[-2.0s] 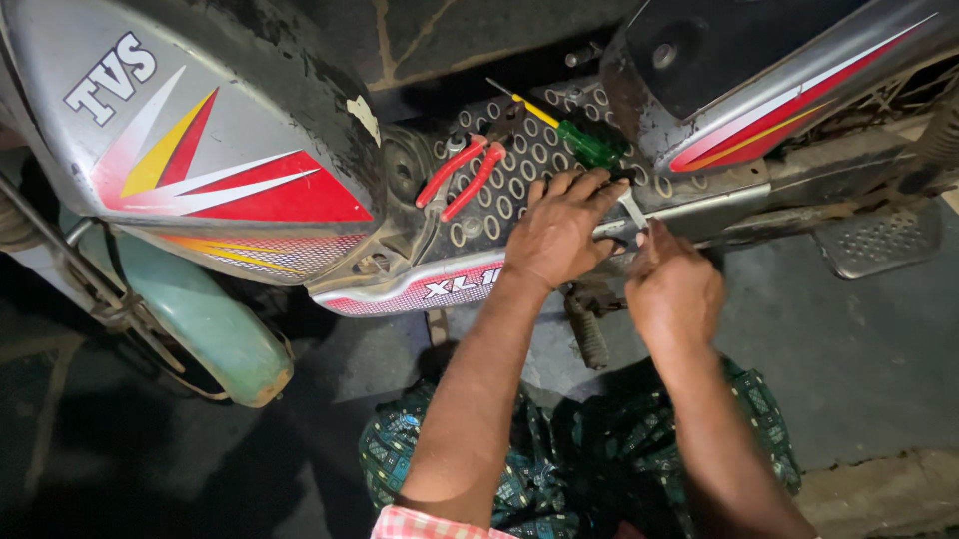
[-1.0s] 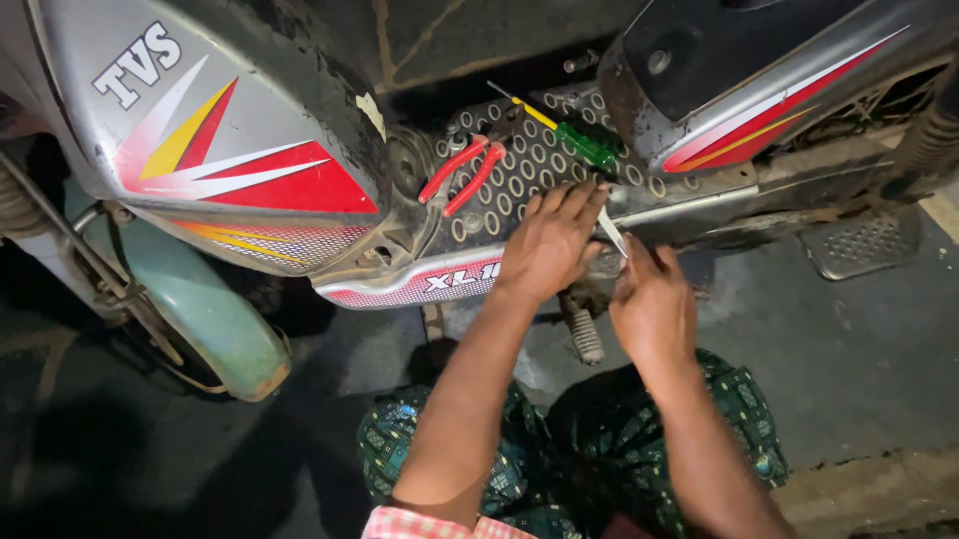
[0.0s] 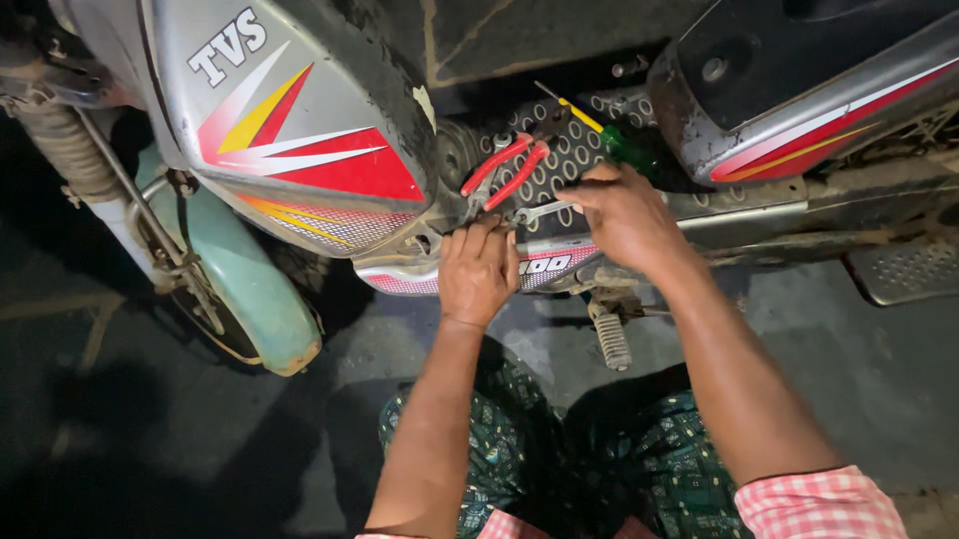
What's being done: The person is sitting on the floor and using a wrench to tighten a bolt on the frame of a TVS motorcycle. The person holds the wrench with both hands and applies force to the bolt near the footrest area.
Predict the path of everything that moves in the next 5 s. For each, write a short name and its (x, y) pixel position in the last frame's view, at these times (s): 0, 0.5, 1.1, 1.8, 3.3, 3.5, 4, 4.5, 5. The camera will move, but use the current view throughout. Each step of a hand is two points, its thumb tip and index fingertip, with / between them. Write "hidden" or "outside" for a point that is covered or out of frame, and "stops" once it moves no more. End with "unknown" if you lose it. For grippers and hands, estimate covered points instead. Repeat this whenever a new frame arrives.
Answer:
silver open-end wrench: (553, 207) (547, 198) (536, 193) (530, 189) (537, 203) (544, 207) (545, 215) (574, 206) (685, 219)
left hand: (512, 237)/(505, 228) (513, 235)/(507, 221) (513, 236)/(507, 220) (526, 236)/(511, 203) (516, 234)/(511, 209) (516, 234)/(511, 209) (517, 237)/(510, 209) (518, 237)/(509, 205) (611, 249)/(615, 218)
right hand: (586, 207)/(559, 195) (574, 194)/(550, 184) (561, 179)/(535, 179) (549, 175)/(535, 167) (551, 206)/(551, 196) (555, 213)/(557, 195) (557, 226)/(561, 207) (618, 220)/(589, 204) (723, 244)/(705, 212)

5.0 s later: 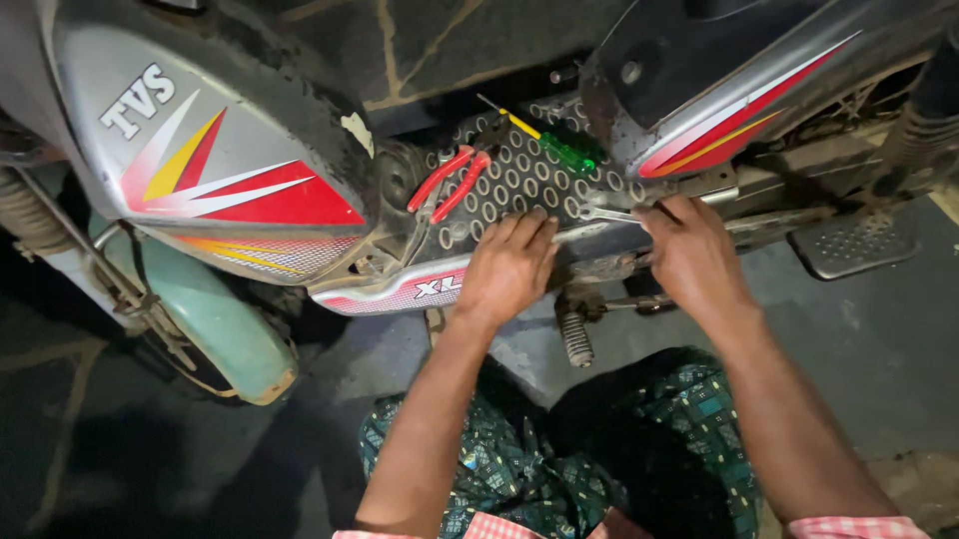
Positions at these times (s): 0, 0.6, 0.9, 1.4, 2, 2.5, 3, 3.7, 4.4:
silver open-end wrench: (619, 216) (635, 197) (633, 194) (622, 209) (607, 220) (586, 224) (594, 236) (526, 224) (480, 206)
left hand: (552, 251)/(552, 221) (574, 213)/(585, 189) (577, 221)/(599, 187) (575, 220)/(591, 189) (572, 219)/(589, 191) (573, 229)/(594, 194) (562, 227)/(590, 193) (464, 268)/(453, 244) (453, 253)/(444, 238)
right hand: (657, 236)/(636, 207) (676, 205)/(658, 190) (671, 206)/(651, 186) (649, 227)/(632, 206) (616, 247)/(618, 224) (575, 254)/(590, 228) (590, 262)/(600, 238) (566, 236)/(542, 214) (515, 198)/(481, 191)

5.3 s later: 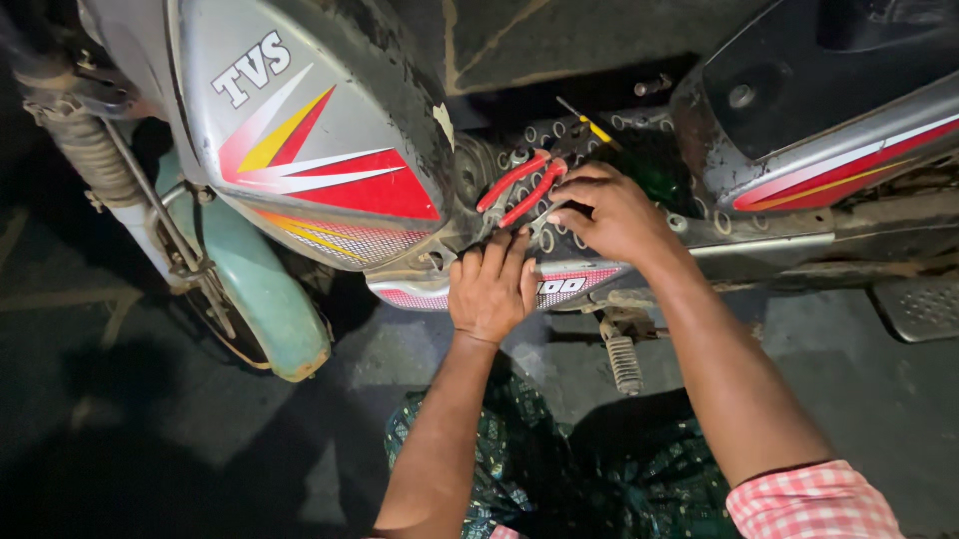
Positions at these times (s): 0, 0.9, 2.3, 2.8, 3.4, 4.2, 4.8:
silver open-end wrench: (547, 213) (542, 214) (539, 212) (551, 211) (557, 230) (560, 232) (565, 237)
right hand: (551, 219)/(555, 198) (548, 212)/(542, 195) (549, 208)/(544, 190) (569, 203)/(560, 195) (580, 232)/(565, 223) (578, 242)/(582, 222) (563, 267)/(586, 231)

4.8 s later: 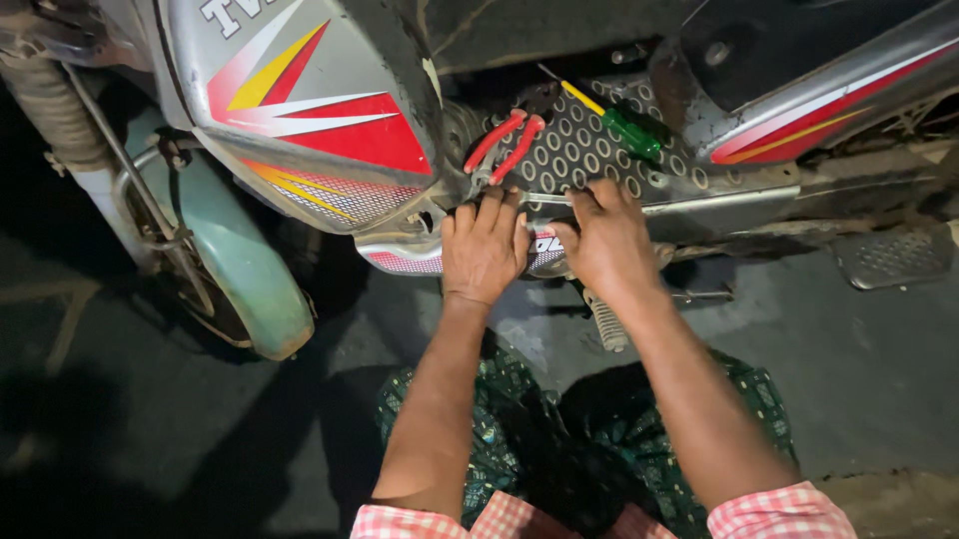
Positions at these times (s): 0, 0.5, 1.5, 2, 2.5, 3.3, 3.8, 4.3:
silver open-end wrench: (553, 199) (551, 214) (542, 225) (655, 217) (696, 195) (684, 200) (681, 202) (654, 212)
left hand: (521, 218)/(512, 188) (515, 225)/(513, 191) (504, 232)/(511, 196) (579, 235)/(585, 201) (636, 206)/(646, 179) (644, 213)/(663, 179) (641, 252)/(662, 172) (617, 238)/(663, 175)
right hand: (552, 229)/(573, 192) (554, 241)/(571, 224) (555, 245)/(560, 240) (690, 238)/(679, 217) (734, 208)/(724, 195) (709, 218)/(703, 201) (700, 219)/(705, 210) (632, 236)/(646, 240)

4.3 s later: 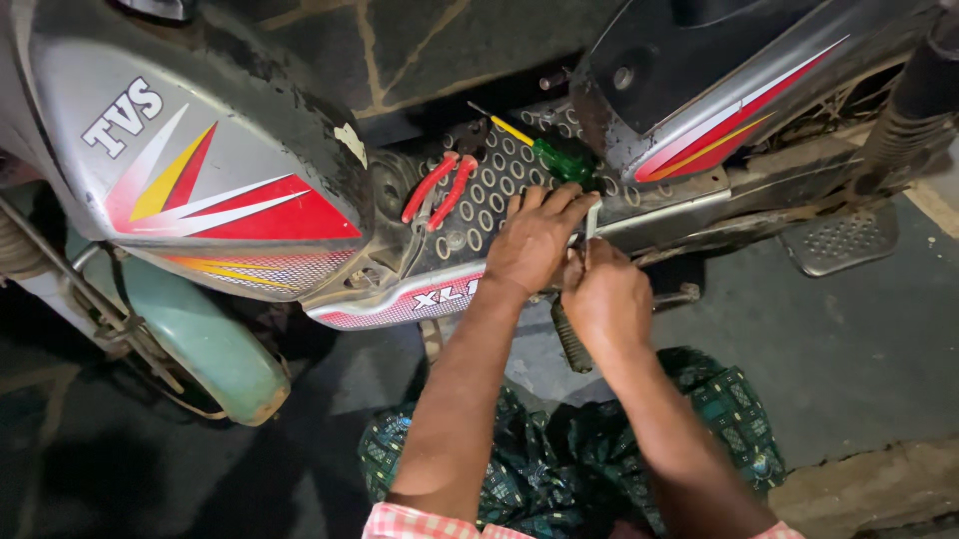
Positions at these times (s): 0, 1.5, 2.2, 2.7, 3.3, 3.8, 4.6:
silver open-end wrench: (590, 229) (626, 210) (616, 215) (601, 224) (546, 246) (495, 217) (477, 214)
left hand: (564, 256)/(595, 193) (585, 262)/(588, 180) (589, 251)/(593, 186) (578, 251)/(598, 187) (520, 283)/(508, 233) (484, 282)/(450, 249) (479, 267)/(451, 239)
right hand: (573, 255)/(587, 257) (666, 228)/(638, 207) (630, 230)/(622, 208) (594, 254)/(603, 225) (567, 269)/(555, 240) (524, 212)/(503, 205) (492, 202)/(473, 200)

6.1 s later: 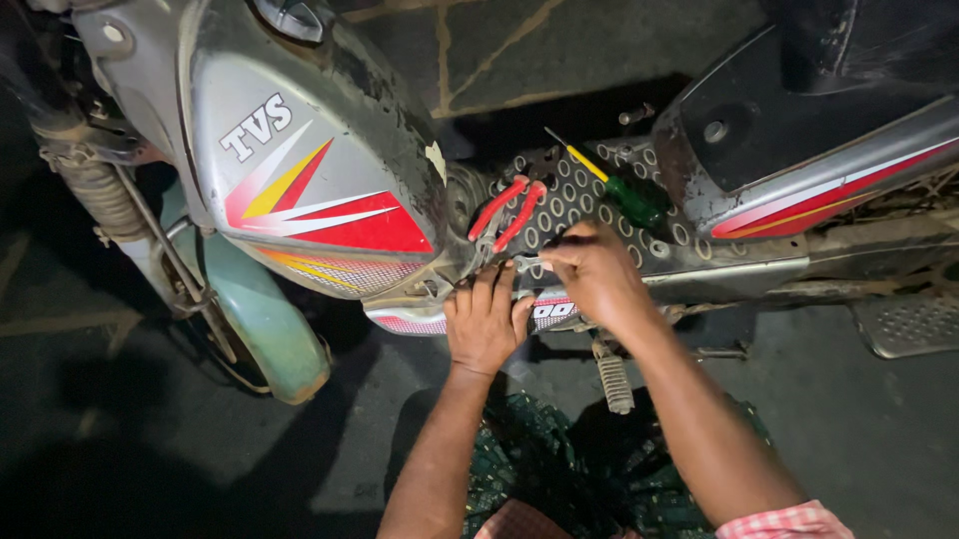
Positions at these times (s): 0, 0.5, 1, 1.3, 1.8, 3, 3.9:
silver open-end wrench: (535, 260) (535, 262) (546, 264) (547, 267) (550, 275) (662, 284) (694, 262)
left hand: (530, 296)/(508, 262) (541, 300)/(511, 262) (547, 331)/(511, 263) (547, 330)/(511, 263) (545, 330)/(511, 264) (619, 330)/(607, 264) (654, 308)/(659, 240)
right hand: (551, 269)/(543, 263) (549, 264)/(548, 248) (555, 311)/(571, 255) (554, 313)/(572, 261) (550, 311)/(570, 273) (700, 310)/(688, 284) (726, 277)/(717, 266)

